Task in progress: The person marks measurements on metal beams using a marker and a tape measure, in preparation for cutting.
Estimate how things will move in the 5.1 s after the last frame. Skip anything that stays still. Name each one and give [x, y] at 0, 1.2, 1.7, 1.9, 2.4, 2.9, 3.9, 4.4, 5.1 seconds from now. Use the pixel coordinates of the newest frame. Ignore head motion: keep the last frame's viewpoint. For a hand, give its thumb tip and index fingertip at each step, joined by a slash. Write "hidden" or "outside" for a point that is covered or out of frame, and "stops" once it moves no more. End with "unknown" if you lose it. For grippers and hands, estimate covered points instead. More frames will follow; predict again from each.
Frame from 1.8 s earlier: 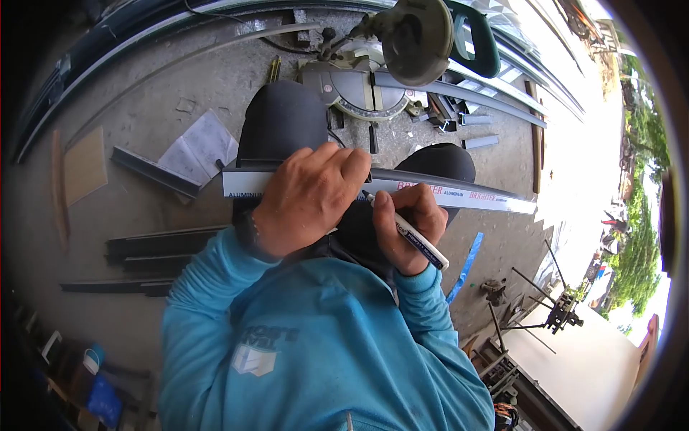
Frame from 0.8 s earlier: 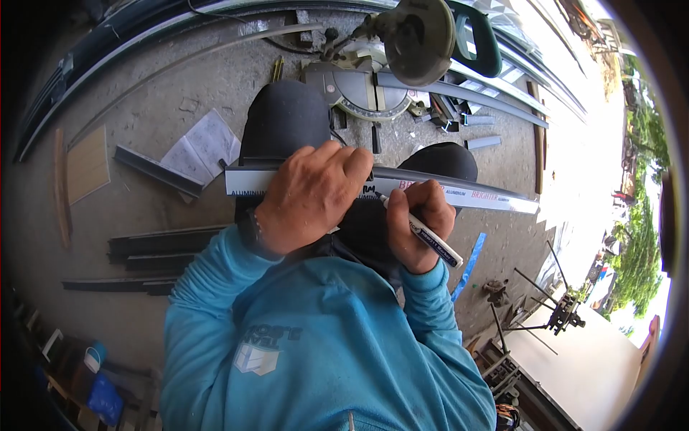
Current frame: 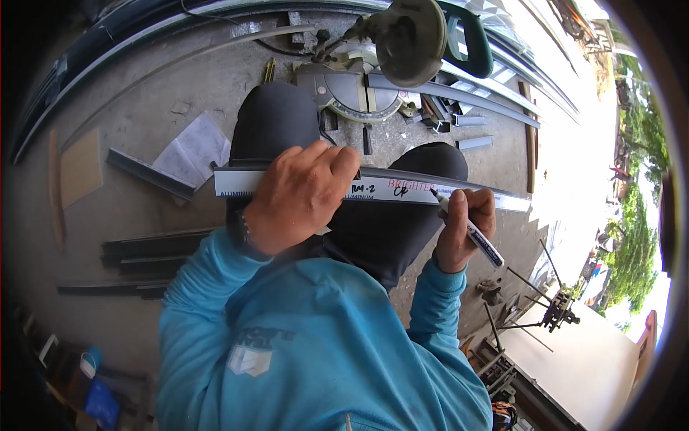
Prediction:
longer gray aluminum profiles with white film: [371, 185] [322, 171] [372, 185] [371, 185] [367, 184] [321, 177] [375, 185] [323, 177] [322, 180]
left hand: [335, 188]/[347, 169] [350, 175]/[347, 161] [338, 189]/[351, 168] [337, 187]/[351, 167] [342, 185]/[351, 168] [346, 175]/[343, 165] [347, 186]/[355, 168] [343, 174]/[342, 164] [347, 175]/[345, 165]
right hand: [456, 189]/[457, 207] [468, 185]/[466, 203] [439, 190]/[446, 206] [439, 190]/[446, 205] [438, 191]/[445, 208] [458, 191]/[458, 202] [449, 191]/[455, 208] [465, 190]/[463, 207] [459, 189]/[457, 207]

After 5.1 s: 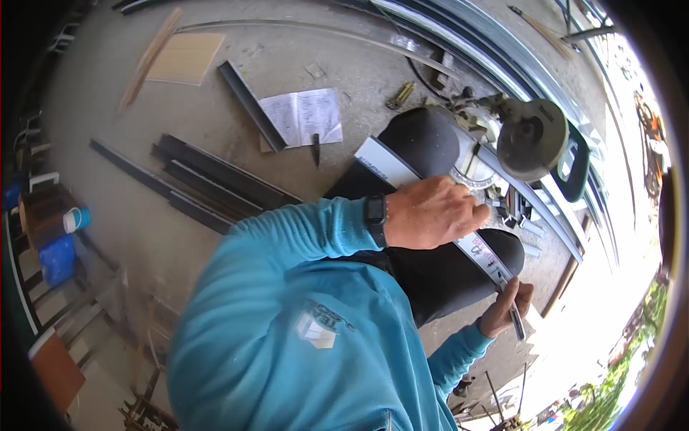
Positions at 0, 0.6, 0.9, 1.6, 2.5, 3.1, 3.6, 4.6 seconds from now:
longer gray aluminum profiles with white film: [446, 215] [476, 240] [475, 239] [441, 208] [454, 204] [455, 205] [457, 200] [451, 217]
left hand: [465, 223]/[469, 216] [453, 228]/[476, 220] [451, 228]/[474, 219] [464, 222]/[466, 213] [461, 220]/[460, 209] [459, 222]/[461, 210] [462, 219]/[463, 208] [464, 227]/[469, 217]
right hand: [518, 278]/[508, 291] [512, 277]/[508, 289] [514, 276]/[510, 289] [530, 286]/[520, 296] [523, 297]/[519, 295] [521, 301]/[518, 298] [527, 295]/[518, 299] [528, 290]/[518, 295]

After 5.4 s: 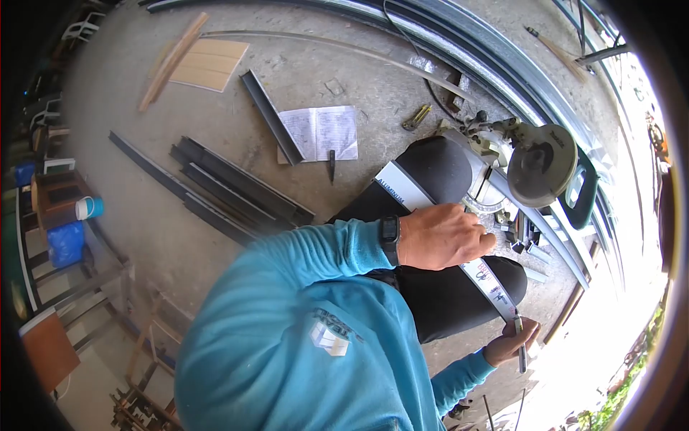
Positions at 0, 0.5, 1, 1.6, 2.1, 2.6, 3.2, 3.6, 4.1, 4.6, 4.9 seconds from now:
white marker pen: [521, 343] [522, 356] [518, 346] [518, 344] [521, 343] [524, 346] [522, 356] [517, 335] [482, 331] stops
black marker cap: hidden hidden hidden hidden hidden [483, 251] [486, 261] [474, 237] [465, 269] stops
longer gray aluminum profiles with white film: [458, 239] [484, 270] [487, 274] [483, 271] [483, 270] [478, 271] [491, 272] [490, 276] [478, 283] stops
left hand: [471, 248]/[473, 241] [462, 253]/[479, 247] [462, 254]/[481, 249] [460, 254]/[481, 248] [459, 254]/[481, 248] [461, 263]/[489, 248] [461, 255]/[490, 254] [441, 253]/[474, 238] [447, 258]/[468, 260] stops
right hand: [535, 319]/[523, 325] [533, 328]/[527, 335] [524, 313]/[516, 325] [522, 312]/[515, 324] [529, 314]/[521, 325] [540, 324]/[529, 327] [540, 350]/[531, 342] [531, 314]/[524, 317] [485, 295]/[484, 309] [486, 288]/[484, 306] [489, 289]/[486, 306]

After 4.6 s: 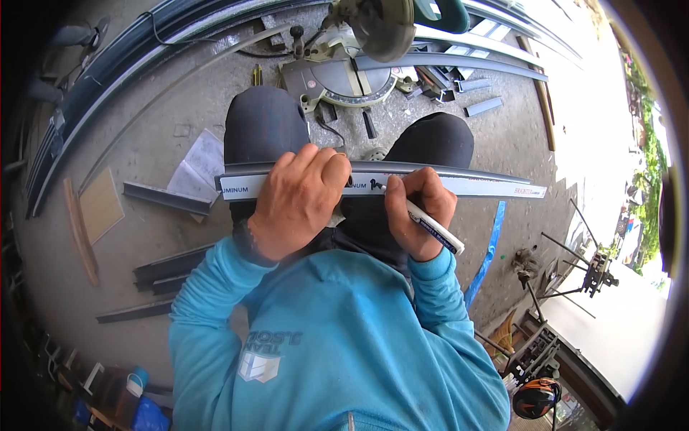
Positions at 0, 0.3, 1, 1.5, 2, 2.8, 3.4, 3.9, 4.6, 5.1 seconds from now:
white marker pen: [424, 221] [429, 219] [436, 225] [463, 219] [470, 220] [485, 218] [489, 217] [502, 216] [504, 211] [526, 213]
black marker cap: [349, 181] [349, 182] [348, 182] [345, 181] [344, 182] [343, 182] [341, 181] [342, 182] [342, 181] [339, 166]
longer gray aluminum profiles with white film: [377, 179] [377, 180] [385, 180] [392, 182] [394, 181] [402, 180] [404, 181] [405, 181] stops
left hand: [323, 187]/[336, 173] [322, 187]/[335, 173] [333, 179]/[335, 179] [330, 188]/[339, 173] [331, 186]/[340, 173] [333, 185]/[342, 173] [332, 186]/[342, 173] [333, 185]/[341, 172] [333, 184]/[341, 173] [332, 182]/[338, 158]
right hand: [390, 179]/[405, 197] [395, 177]/[409, 195] [407, 179]/[422, 199] [434, 179]/[446, 199] [443, 179]/[455, 197] [458, 179]/[468, 197] [466, 179]/[475, 196] [484, 178]/[488, 196] [481, 179]/[488, 194] [523, 184]/[513, 186]

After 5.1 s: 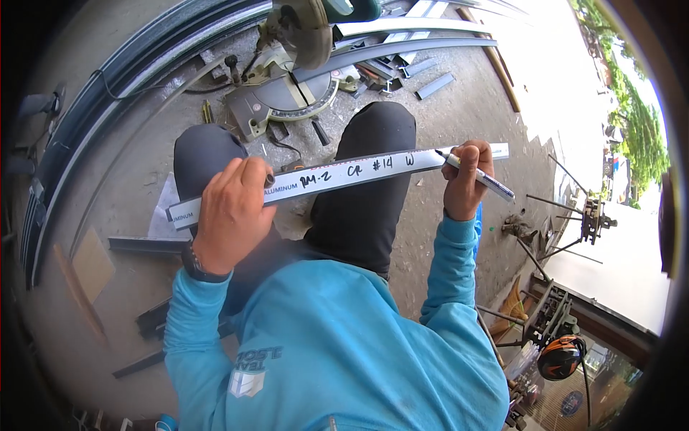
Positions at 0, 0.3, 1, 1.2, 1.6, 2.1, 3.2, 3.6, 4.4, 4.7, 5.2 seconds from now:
white marker pen: [477, 176] [365, 152] [373, 163] [454, 130] [318, 107] [212, 110] [269, 69] [481, 163] [427, 164] [438, 150] [423, 144]
black marker cap: [269, 180] [264, 128] hidden hidden hidden hidden hidden [427, 98] [405, 118] [401, 107] [378, 111]
longer gray aluminum profiles with white film: [337, 176] [312, 153] [266, 168] [268, 159] [192, 144] [172, 127] [204, 154] stops
shorter gray aluminum profiles with white film: [151, 246] [151, 246] [151, 246] [151, 246] [151, 246] [149, 244] [117, 142] [271, 171] [281, 185] [290, 188] [293, 163]
left hand: [269, 196]/[263, 173] [283, 164]/[261, 121] [356, 187]/[343, 145] [307, 172]/[297, 131] [166, 187]/[148, 150] [137, 230]/[126, 246] [118, 248]/[116, 204] [182, 244]/[212, 171] [214, 204]/[229, 184] [222, 231]/[234, 178] [245, 189]/[251, 133]
right hand: [464, 147]/[456, 153] [366, 122]/[329, 131] [378, 137]/[344, 110] [460, 101]/[447, 71] [408, 141]/[389, 92] [211, 138]/[214, 122] [253, 75]/[253, 76] [500, 146]/[451, 93] [422, 144]/[420, 123] [427, 129]/[427, 120] [398, 125]/[404, 122]

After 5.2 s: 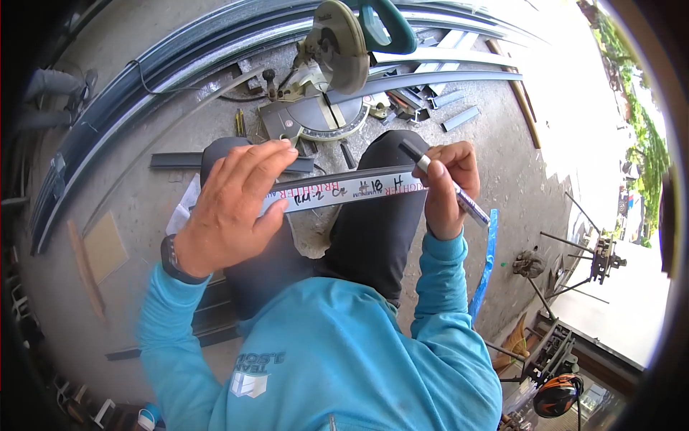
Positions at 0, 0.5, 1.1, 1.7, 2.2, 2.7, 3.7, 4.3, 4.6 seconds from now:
white marker pen: [448, 185] [489, 266] [426, 210] [426, 213] [429, 207] [423, 207] [421, 278] [401, 288] [390, 276]
black marker cap: [410, 151] [268, 238] [291, 196] [290, 198] [291, 197] [291, 197] [345, 260] [345, 285] [345, 266]
left hand: [282, 208]/[294, 158] [298, 251]/[266, 231] [305, 204]/[278, 195] [305, 205]/[279, 196] unknown
right hand: [428, 166]/[432, 163] [467, 239]/[476, 243] [388, 183]/[406, 195] [392, 186]/[409, 198] [391, 181]/[410, 194] [383, 183]/[404, 193] [419, 278]/[393, 263] [386, 280]/[366, 254] [398, 270]/[376, 232]

